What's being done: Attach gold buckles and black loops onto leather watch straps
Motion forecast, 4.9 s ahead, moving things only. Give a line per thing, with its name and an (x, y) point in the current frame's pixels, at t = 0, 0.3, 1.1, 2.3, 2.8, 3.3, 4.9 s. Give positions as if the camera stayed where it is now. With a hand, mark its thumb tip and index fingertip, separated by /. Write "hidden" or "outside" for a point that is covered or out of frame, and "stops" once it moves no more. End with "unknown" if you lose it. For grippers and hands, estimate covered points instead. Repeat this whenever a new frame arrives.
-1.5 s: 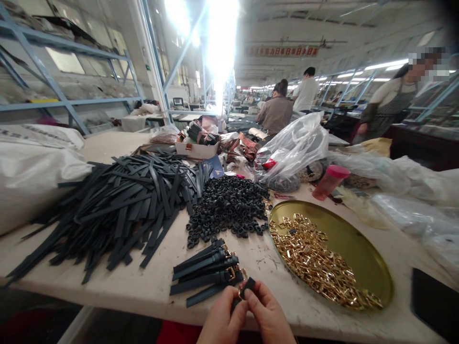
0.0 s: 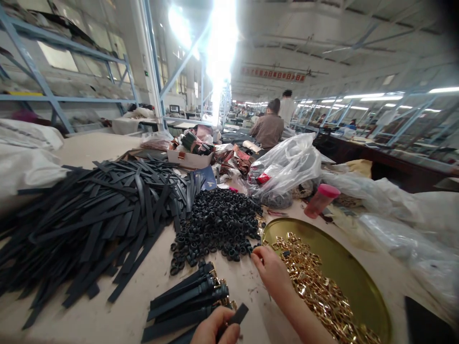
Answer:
bunch of black straps with gold buckles: (188, 304) (188, 304) (188, 304) (188, 304) (188, 304) (188, 304) outside
black leather strap with gold buckle: hidden (232, 300) outside outside outside outside hidden
right hand: (251, 257)/(252, 262) (251, 250)/(252, 253) outside (235, 343)/outside outside outside unknown

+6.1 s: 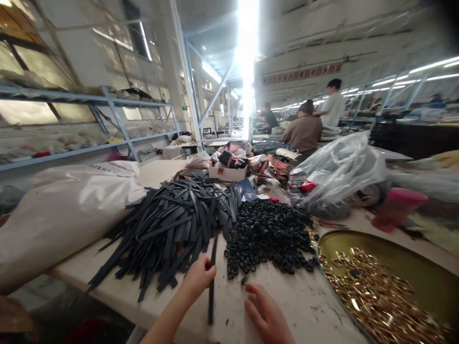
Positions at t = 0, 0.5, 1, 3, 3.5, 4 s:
black leather strap: (212, 279) (281, 340) (270, 311) hidden hidden (291, 328)
right hand: (248, 304)/(244, 288) (288, 323)/(281, 324) (286, 261)/(286, 267) (330, 256)/(331, 257) (320, 248)/(319, 246) unknown

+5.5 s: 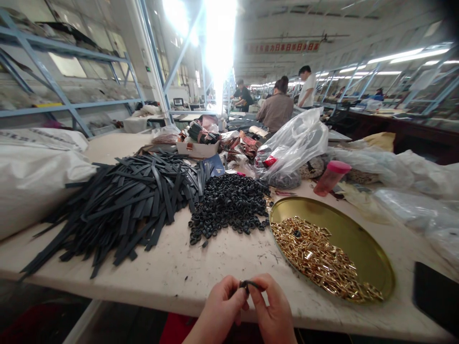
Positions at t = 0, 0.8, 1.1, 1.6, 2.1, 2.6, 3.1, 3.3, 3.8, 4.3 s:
black leather strap: (247, 286) (249, 288) (251, 290) (240, 263) (242, 261) (246, 282) (239, 287) (239, 284) (248, 286) (251, 298)
gold buckle: (245, 290) (246, 296) hidden hidden hidden (242, 279) hidden hidden hidden hidden
small black loop: hidden hidden hidden (260, 224) (250, 255) (254, 276) hidden hidden hidden hidden
left hand: (247, 287)/(243, 296) (247, 292)/(243, 304) (249, 299)/(240, 308) (245, 267)/(244, 269) (243, 263)/(243, 272) (242, 285)/(242, 272) (237, 285)/(235, 285) (241, 282)/(239, 284) (249, 292)/(246, 290) (250, 300)/(250, 305)
right hand: (249, 285)/(248, 288) (251, 287)/(254, 288) (249, 295)/(251, 290) (261, 230)/(258, 234) (250, 252)/(251, 260) (252, 275)/(246, 278) (244, 283)/(241, 287) (245, 280)/(248, 288) (246, 285)/(247, 286) (255, 292)/(254, 300)

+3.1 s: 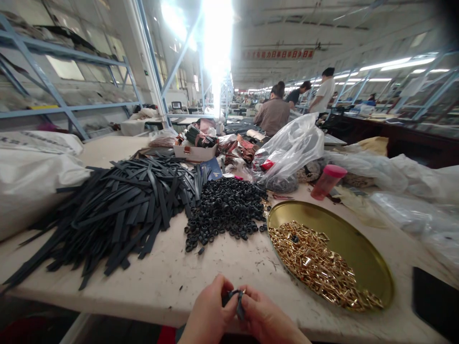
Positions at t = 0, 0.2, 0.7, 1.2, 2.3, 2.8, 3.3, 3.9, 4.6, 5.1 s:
black leather strap: (235, 300) (235, 296) (244, 298) (248, 312) hidden hidden (232, 288) stops
black leather strap: hidden hidden hidden hidden hidden hidden hidden hidden (187, 256) (236, 313)
small black loop: hidden hidden hidden hidden hidden hidden hidden (244, 235) (239, 272) (258, 285)
long black leather strips: hidden hidden hidden hidden hidden (109, 278) (118, 278) stops
left hand: (234, 296)/(232, 295) (238, 293)/(235, 294) (246, 305)/(243, 302) (247, 313)/(247, 318) (171, 209)/(168, 200) (167, 233)/(166, 222) (133, 227)/(136, 227) (146, 238)/(141, 241) (191, 253)/(187, 255) (233, 301)/(236, 304)
right hand: (241, 294)/(237, 299) (242, 292)/(245, 299) (243, 296)/(244, 296) (252, 303)/(251, 312) unknown

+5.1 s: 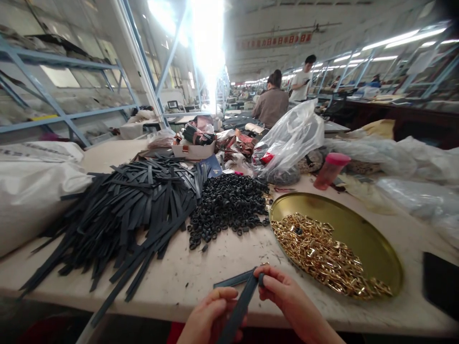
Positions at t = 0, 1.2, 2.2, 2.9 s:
black leather strap: (240, 308) (220, 297) (245, 307) (246, 299)
small black loop: (261, 279) hidden (268, 286) (258, 288)
left hand: (236, 297)/(240, 299) (228, 289)/(229, 277) (249, 305)/(250, 308) (249, 301)/(250, 315)
right hand: (258, 278)/(253, 278) (266, 279)/(268, 285) (268, 277)/(265, 276) (261, 289)/(259, 280)

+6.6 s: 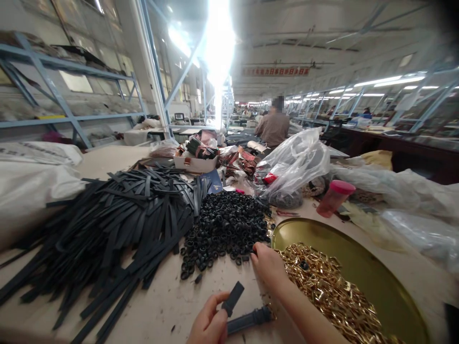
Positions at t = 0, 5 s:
black leather strap: (230, 302) outside
left hand: (229, 305)/(231, 307) outside
right hand: (255, 253)/(253, 254) outside

